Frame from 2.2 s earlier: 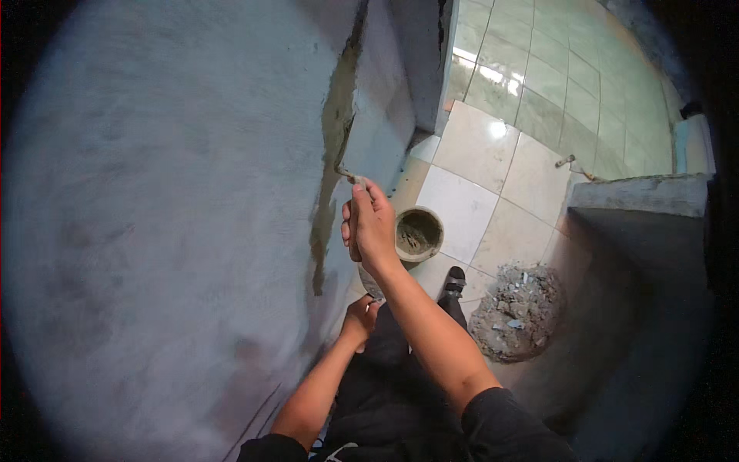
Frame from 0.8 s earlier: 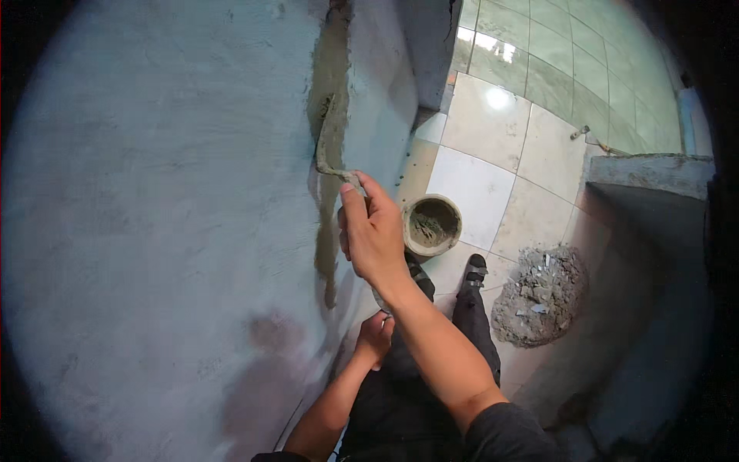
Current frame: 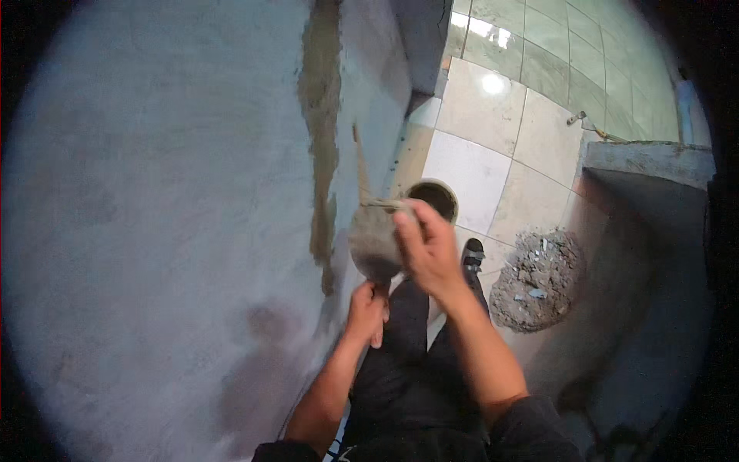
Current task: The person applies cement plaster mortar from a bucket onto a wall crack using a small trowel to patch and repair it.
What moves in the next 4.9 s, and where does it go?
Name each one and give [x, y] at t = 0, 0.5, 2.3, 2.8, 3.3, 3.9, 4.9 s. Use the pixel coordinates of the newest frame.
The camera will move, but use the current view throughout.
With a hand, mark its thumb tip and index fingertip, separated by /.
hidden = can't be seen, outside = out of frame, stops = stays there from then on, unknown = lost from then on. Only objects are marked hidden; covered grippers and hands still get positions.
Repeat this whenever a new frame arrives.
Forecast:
small pointed trowel: [365, 191] [472, 250] [319, 148] [331, 140] [274, 170] [338, 169] [329, 137]
large oval-bladed trowel: [375, 248] [374, 216] [388, 249] [393, 247] [388, 252] [389, 256] [400, 247]
left hand: [386, 285]/[388, 297] [383, 264]/[378, 288] [394, 299]/[390, 285] [399, 298]/[393, 288] [384, 300]/[390, 292] [383, 305]/[385, 294] [395, 303]/[395, 293]
right hand: [399, 220]/[396, 214] [498, 261]/[505, 252] [331, 177]/[333, 194] [348, 163]/[344, 182] [311, 203]/[315, 213] [340, 190]/[343, 208] [350, 173]/[351, 193]

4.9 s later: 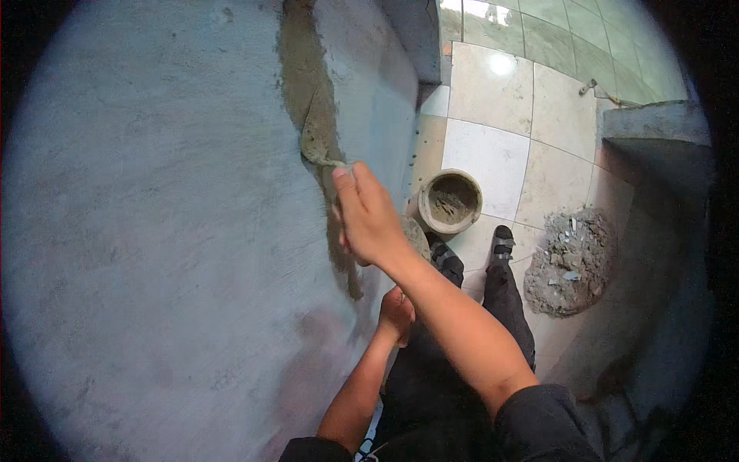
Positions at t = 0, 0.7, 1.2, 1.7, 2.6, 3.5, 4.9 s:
small pointed trowel: [314, 147] [341, 187] [329, 184] [326, 154] [325, 140] [303, 148] [317, 104]
large oval-bladed trowel: [413, 245] [412, 255] [409, 254] [412, 248] [395, 270] [418, 223] [428, 216]
left hand: [415, 303]/[414, 292] [391, 313]/[399, 289] [416, 308]/[411, 294] [398, 292]/[400, 292] [405, 287]/[407, 296] [434, 260]/[438, 265] [440, 253]/[441, 259]
right hand: [341, 180]/[346, 200] [333, 211]/[338, 230] [342, 212]/[346, 231] [330, 185]/[338, 208] [344, 172]/[349, 196] [310, 188]/[318, 202] [354, 112]/[373, 103]

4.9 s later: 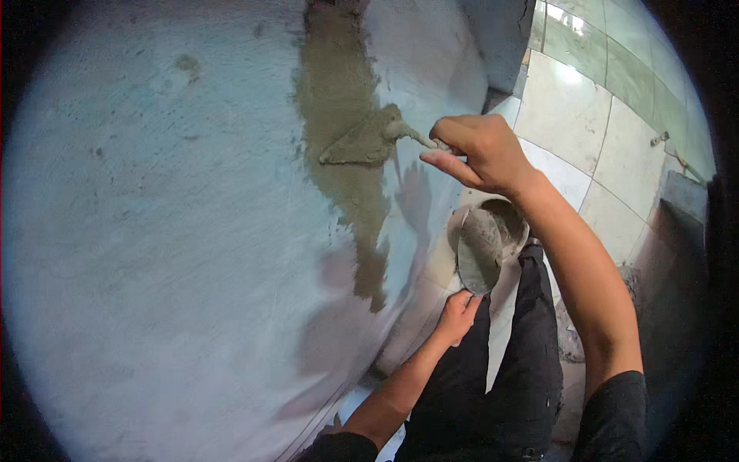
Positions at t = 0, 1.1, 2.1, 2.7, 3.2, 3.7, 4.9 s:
small pointed trowel: [379, 135] [402, 86] [296, 192] [324, 190] [328, 170] [336, 178] [285, 251]
large oval-bladed trowel: [478, 256] [473, 258] [457, 255] [481, 260] [476, 257] [474, 259] [462, 232]
left hand: [478, 299]/[478, 303] [474, 296]/[475, 302] [474, 315]/[475, 306] [483, 307]/[481, 308] [474, 299]/[467, 304] [474, 302]/[470, 307] [464, 280]/[461, 290]
right hand: [424, 157]/[449, 146] [441, 109]/[461, 112] [362, 207]/[377, 224] [365, 213]/[376, 235] [368, 186]/[375, 222] [362, 210]/[361, 241] [344, 259]/[352, 295]

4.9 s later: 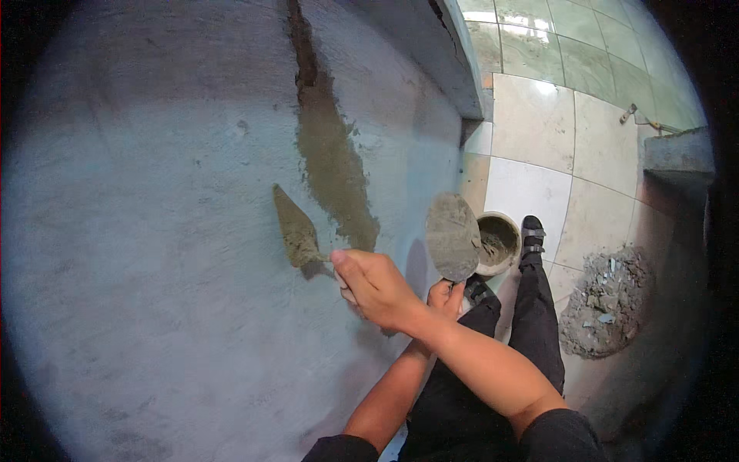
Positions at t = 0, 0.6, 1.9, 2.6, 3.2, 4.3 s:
small pointed trowel: [303, 245] [368, 291] [618, 363] hidden hidden hidden
large oval-bladed trowel: [453, 243] [426, 238] outside outside hidden outside
left hand: [462, 285]/[461, 295] [446, 302]/[446, 303] outside outside unknown
right hand: [344, 244]/[355, 280] [412, 310]/[418, 319] [649, 394]/[666, 359] unknown

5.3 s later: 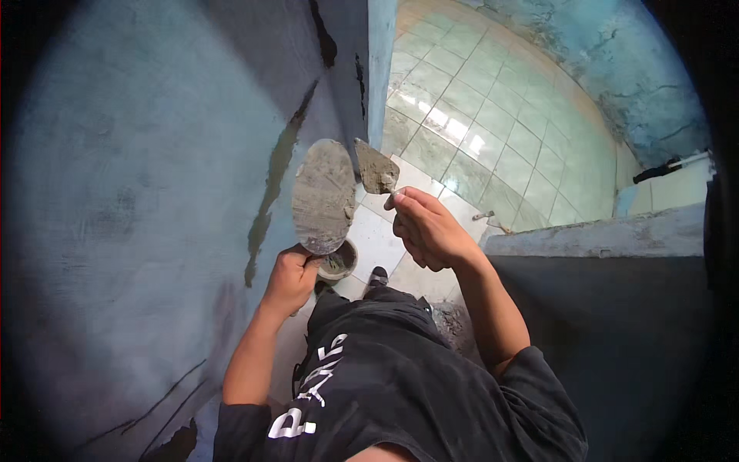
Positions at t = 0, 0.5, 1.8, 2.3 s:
large oval-bladed trowel: [322, 204] [333, 214] [350, 213] [349, 209]
left hand: [319, 258]/[324, 250] [326, 266]/[329, 258] [331, 265]/[339, 259] [333, 262]/[339, 254]

